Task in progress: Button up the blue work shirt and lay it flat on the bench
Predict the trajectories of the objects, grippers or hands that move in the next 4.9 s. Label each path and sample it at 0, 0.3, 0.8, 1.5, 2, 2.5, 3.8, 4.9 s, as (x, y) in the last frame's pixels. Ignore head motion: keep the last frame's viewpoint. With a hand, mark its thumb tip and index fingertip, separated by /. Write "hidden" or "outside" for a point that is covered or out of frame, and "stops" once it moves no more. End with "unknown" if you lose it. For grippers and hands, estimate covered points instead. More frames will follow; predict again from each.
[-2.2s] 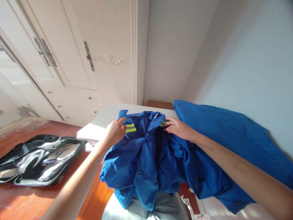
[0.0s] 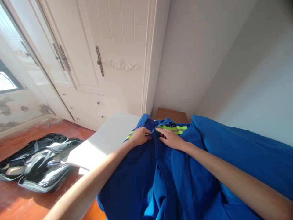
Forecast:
right hand: (160, 138)/(155, 129) (158, 138)/(153, 133) (156, 142)/(151, 137) (156, 138)/(153, 138) (156, 136)/(155, 137) (156, 137)/(154, 134) stops

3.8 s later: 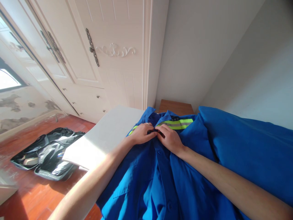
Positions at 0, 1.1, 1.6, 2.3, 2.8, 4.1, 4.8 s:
left hand: (156, 132)/(154, 136) (153, 131)/(154, 134) (152, 131)/(152, 133) (151, 131)/(154, 130) (155, 131)/(155, 133) (154, 127)/(152, 133) (151, 129)/(157, 126)

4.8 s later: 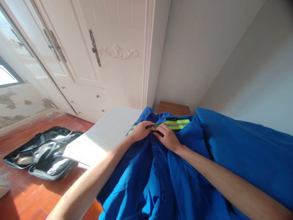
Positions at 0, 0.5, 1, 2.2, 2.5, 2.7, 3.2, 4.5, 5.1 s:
blue work shirt with reflective stripes: (159, 171) (160, 171) (160, 172) (159, 169) (160, 170) (160, 170) (160, 170) (160, 180) (156, 196)
left hand: (151, 128)/(156, 125) (150, 127)/(156, 127) (150, 128)/(155, 129) (143, 123)/(146, 119) (141, 122)/(145, 118) (141, 123)/(145, 119) (141, 122)/(145, 119) (134, 127)/(139, 123) (63, 187)/(67, 181)
right hand: (155, 133)/(154, 133) (153, 132)/(152, 130) (154, 131)/(152, 131) (157, 130)/(153, 128) (157, 130)/(153, 128) (157, 131)/(153, 128) (157, 131)/(153, 130) (159, 135)/(153, 126) outside/(238, 179)

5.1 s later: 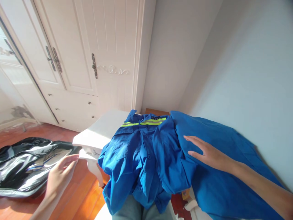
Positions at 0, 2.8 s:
blue work shirt with reflective stripes: (144, 156) (152, 155)
left hand: (79, 160)/(81, 157) (123, 118)/(122, 113)
right hand: (188, 151)/(182, 137) (183, 125)/(181, 118)

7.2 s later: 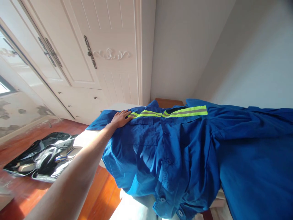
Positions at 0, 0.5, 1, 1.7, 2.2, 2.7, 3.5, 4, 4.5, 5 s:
left hand: (133, 116)/(131, 111) (132, 117)/(131, 112) (149, 108)/(146, 105) (152, 109)/(147, 105) (146, 109)/(146, 107) (145, 101)/(146, 105) (140, 104)/(139, 102) (149, 107)/(146, 106) (142, 103)/(143, 103) (141, 100)/(145, 103)

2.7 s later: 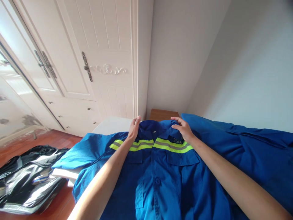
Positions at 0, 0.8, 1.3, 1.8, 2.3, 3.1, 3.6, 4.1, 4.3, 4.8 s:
left hand: (140, 119)/(141, 121) (135, 122)/(134, 118) (144, 125)/(141, 123) (137, 121)/(138, 120) (135, 117)/(140, 120) (145, 128)/(142, 129) (142, 121)/(140, 125) (141, 126)/(142, 128) (142, 128)/(145, 129) (143, 130)/(146, 130)
right hand: (171, 126)/(170, 119) (180, 121)/(179, 118) (167, 128)/(165, 129) (177, 120)/(177, 121) (178, 120)/(179, 119) (175, 133)/(172, 124) (178, 121)/(181, 120) (176, 124)/(177, 121) (170, 133)/(169, 128) (169, 134)/(166, 130)

